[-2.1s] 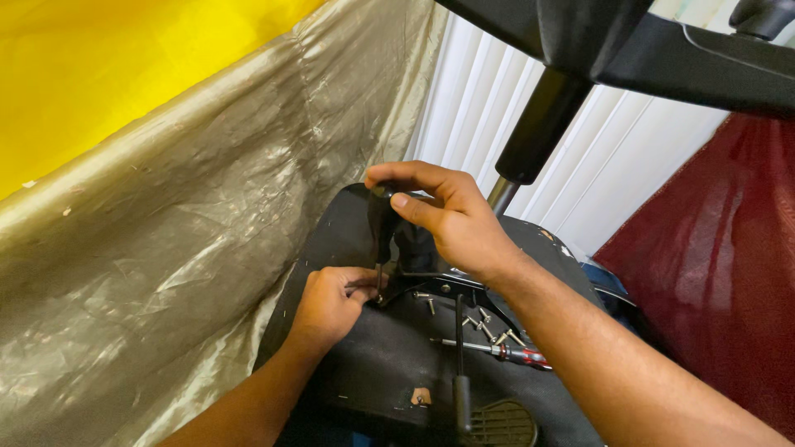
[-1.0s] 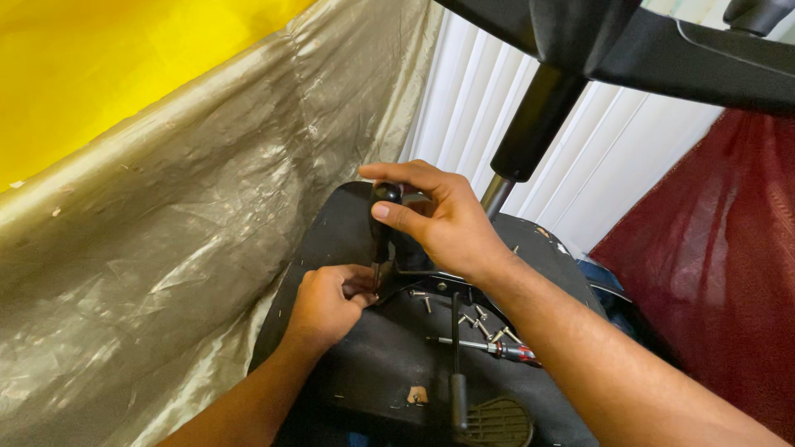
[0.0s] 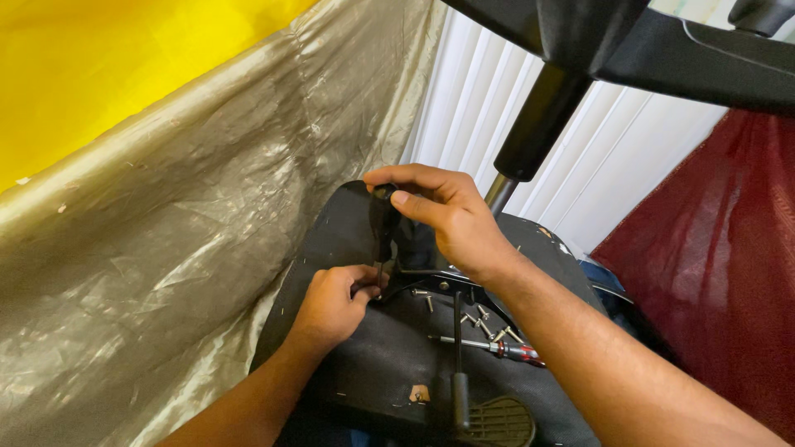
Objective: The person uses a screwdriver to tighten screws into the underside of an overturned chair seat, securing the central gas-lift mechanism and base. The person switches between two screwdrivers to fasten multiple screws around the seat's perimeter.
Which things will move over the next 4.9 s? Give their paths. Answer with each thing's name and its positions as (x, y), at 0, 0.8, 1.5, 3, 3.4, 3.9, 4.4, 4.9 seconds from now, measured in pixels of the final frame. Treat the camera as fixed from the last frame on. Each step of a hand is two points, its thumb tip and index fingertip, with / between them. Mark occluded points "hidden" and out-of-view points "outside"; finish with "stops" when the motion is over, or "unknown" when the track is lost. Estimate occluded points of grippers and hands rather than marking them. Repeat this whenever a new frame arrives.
black-handled flathead screwdriver: (381, 240) (370, 241) (359, 247) (504, 211) (548, 227) (579, 251) (596, 275) (698, 324)
left hand: (372, 288)/(383, 276) (369, 291)/(376, 282) (379, 293)/(376, 283) (418, 319)/(405, 272) (415, 324)/(407, 268) (410, 322)/(404, 270) (392, 315)/(390, 263) (388, 318)/(393, 286)
right hand: (393, 200)/(370, 179) (379, 216)/(369, 180) (340, 270)/(335, 227) (511, 168)/(514, 160) (553, 189)/(557, 183) (582, 220)/(591, 216) (606, 245)/(613, 239) (720, 269)/(730, 275)

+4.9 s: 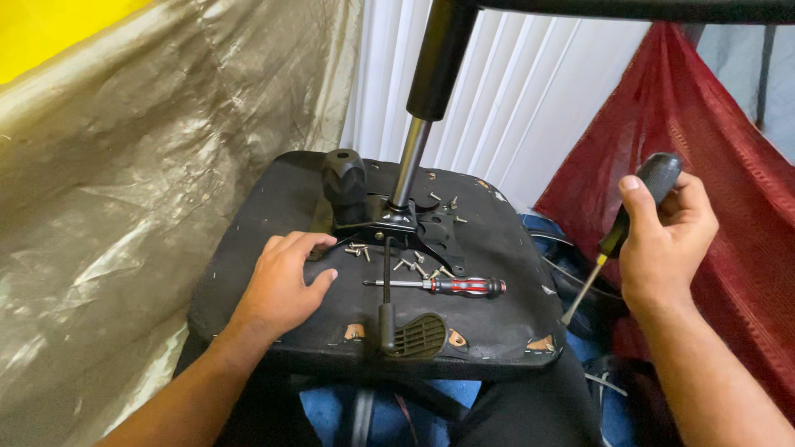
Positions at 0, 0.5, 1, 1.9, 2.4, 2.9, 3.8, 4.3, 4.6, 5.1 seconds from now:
black-handled flathead screwdriver: (616, 237) (627, 257) (611, 277) (603, 271) (610, 282) (619, 285) (631, 289) (626, 284) (621, 283) (622, 252)
left hand: (331, 274)/(332, 241) (462, 233)/(463, 216) (543, 333)/(558, 329) (549, 350)/(550, 344) (547, 346)/(566, 345) (559, 342)/(572, 337) (569, 340)/(580, 333) (562, 337)/(582, 332) (562, 338)/(580, 331) (567, 304)/(583, 305)
right hand: (629, 182)/(640, 187) (641, 208)/(663, 210) (619, 229)/(653, 221) (616, 235)/(643, 204) (647, 254)/(651, 211) (649, 245)/(660, 219) (660, 248)/(675, 227) (685, 238)/(675, 210) (684, 237)/(675, 212) (690, 233)/(665, 215)

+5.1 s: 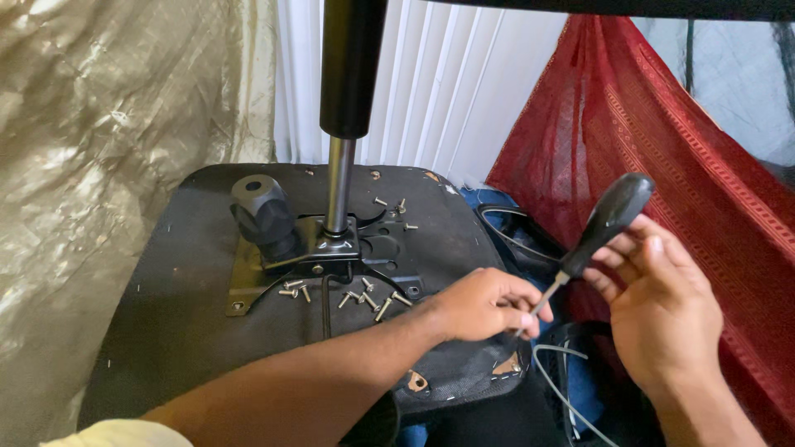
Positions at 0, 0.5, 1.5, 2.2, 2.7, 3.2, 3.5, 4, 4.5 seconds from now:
black-handled flathead screwdriver: (581, 255) (469, 231) (440, 299) (434, 309) (421, 308) stops
red-and-black handled screwdriver: (397, 318) (397, 318) (585, 298) (563, 295) (559, 297) (540, 302) (544, 304) stops
left hand: (529, 321)/(546, 319) (426, 258)/(434, 256) (405, 322)/(402, 320) (400, 344)/(387, 341) (374, 325)/(383, 325) (490, 331)/(492, 311) (535, 337)/(544, 328) (534, 348)/(535, 335) (530, 355)/(533, 346)
right hand: (652, 239)/(624, 218) (447, 324)/(440, 282) (645, 225)/(605, 240) (628, 222)/(594, 234) (617, 223)/(584, 232) (607, 235)/(572, 217) (632, 234)/(588, 226) (581, 250)/(578, 223) (598, 249)/(588, 226)

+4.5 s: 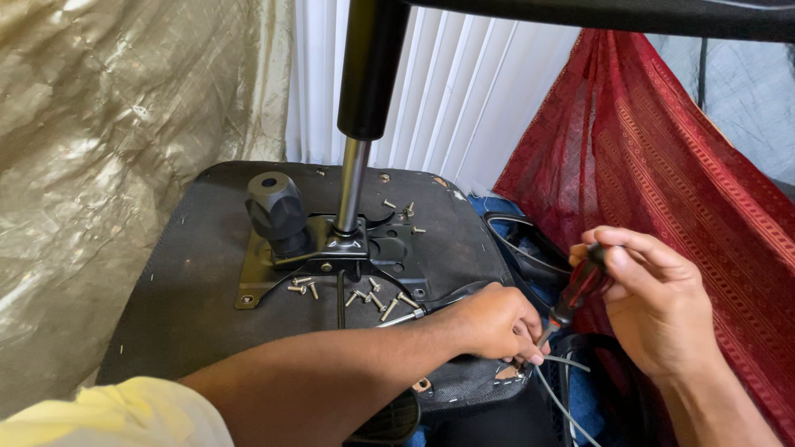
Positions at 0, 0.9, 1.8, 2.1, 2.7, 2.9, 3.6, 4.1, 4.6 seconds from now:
left hand: (538, 361)/(541, 352) (537, 369)/(546, 360) (538, 377)/(532, 357) (545, 355)/(550, 340) (550, 356)/(555, 338) (550, 352)/(563, 333) (577, 356)/(544, 319) (544, 343)/(565, 322) (545, 349)/(549, 320)
right hand: (613, 258)/(603, 235) (610, 256)/(616, 239) (588, 283)/(608, 245) (590, 287)/(593, 249) (585, 274)/(594, 248) (591, 275)/(595, 251) (589, 272)/(592, 244) (628, 269)/(605, 232) (593, 270)/(600, 235)

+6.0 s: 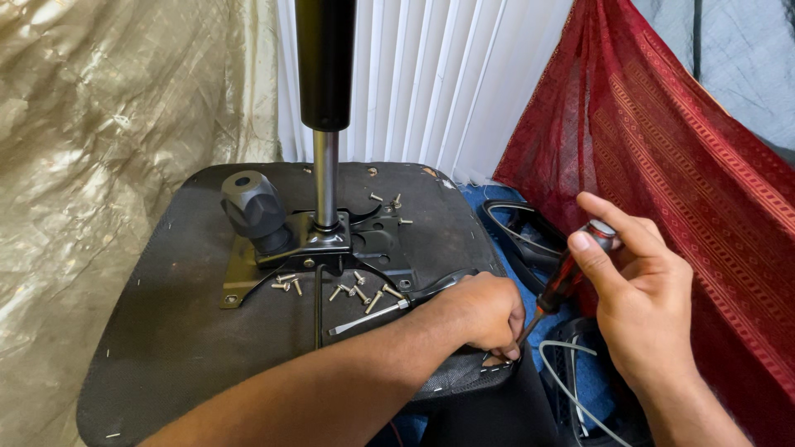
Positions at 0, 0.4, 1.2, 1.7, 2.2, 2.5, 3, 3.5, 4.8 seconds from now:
red-and-black handled screwdriver: (555, 291) (542, 287) (544, 288) (538, 291) (535, 281) (529, 282) (528, 287) (529, 288) (548, 290)
left hand: (512, 358)/(506, 347) (507, 345)/(532, 338) (515, 348)/(513, 344) (514, 350)/(529, 345) (516, 348)/(520, 345) (515, 348)/(519, 344) (512, 348)/(520, 343) (509, 352)/(518, 346) (522, 344)/(532, 342)
right hand: (572, 241)/(582, 200) (565, 245)/(568, 202) (554, 242)/(566, 208) (562, 249)/(550, 210) (533, 235)/(541, 204) (529, 232)/(528, 199) (543, 241)/(532, 212) (553, 239)/(540, 204) (563, 238)/(572, 206)

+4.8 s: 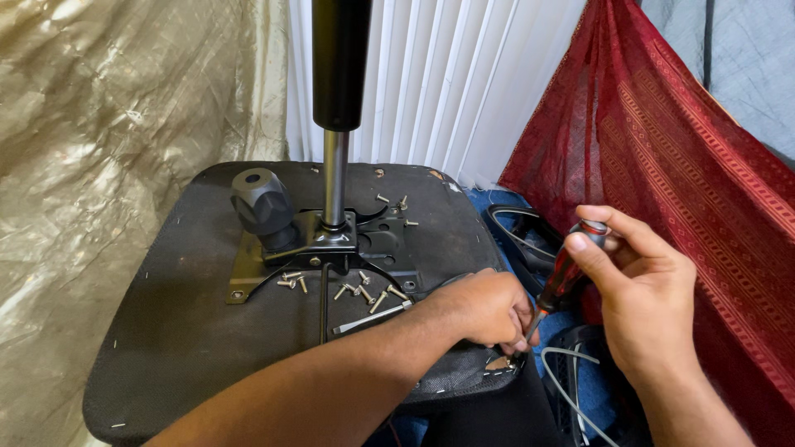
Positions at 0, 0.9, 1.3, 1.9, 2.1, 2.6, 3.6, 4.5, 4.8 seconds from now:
left hand: (524, 345)/(534, 343) (524, 353)/(526, 343) (520, 354)/(534, 346) (515, 350)/(535, 347) (517, 351)/(536, 348) (523, 351)/(529, 345) (527, 358)/(508, 343) (533, 337)/(543, 330) (536, 340)/(536, 329)
right hand: (570, 241)/(581, 209) (577, 253)/(574, 214) (564, 256)/(577, 217) (564, 247)/(580, 211) (563, 246)/(579, 211) (590, 245)/(583, 206) (559, 246)/(572, 207) (600, 248)/(591, 207) (592, 237)/(589, 209)

